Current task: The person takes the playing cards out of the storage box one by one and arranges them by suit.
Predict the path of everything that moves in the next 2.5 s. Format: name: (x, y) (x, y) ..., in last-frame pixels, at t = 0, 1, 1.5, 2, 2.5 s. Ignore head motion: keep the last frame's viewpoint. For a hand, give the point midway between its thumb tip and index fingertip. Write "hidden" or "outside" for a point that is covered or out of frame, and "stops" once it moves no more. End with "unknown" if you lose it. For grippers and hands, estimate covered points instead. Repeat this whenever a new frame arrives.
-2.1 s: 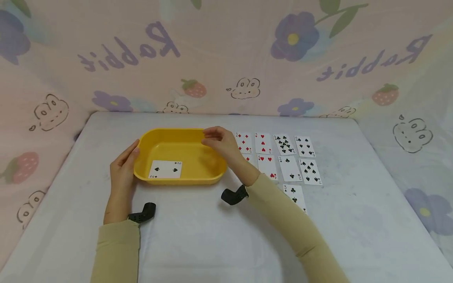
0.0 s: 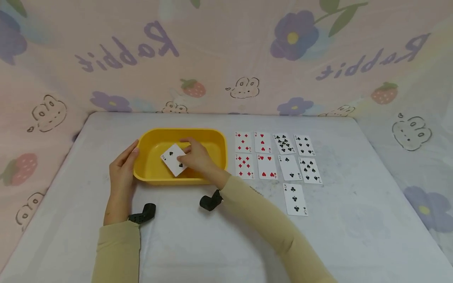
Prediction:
two of spades playing card: (175, 160) (230, 153) (274, 169) (301, 183) (318, 196)
right hand: (178, 151) (234, 146) (280, 162) (308, 176) (324, 187)

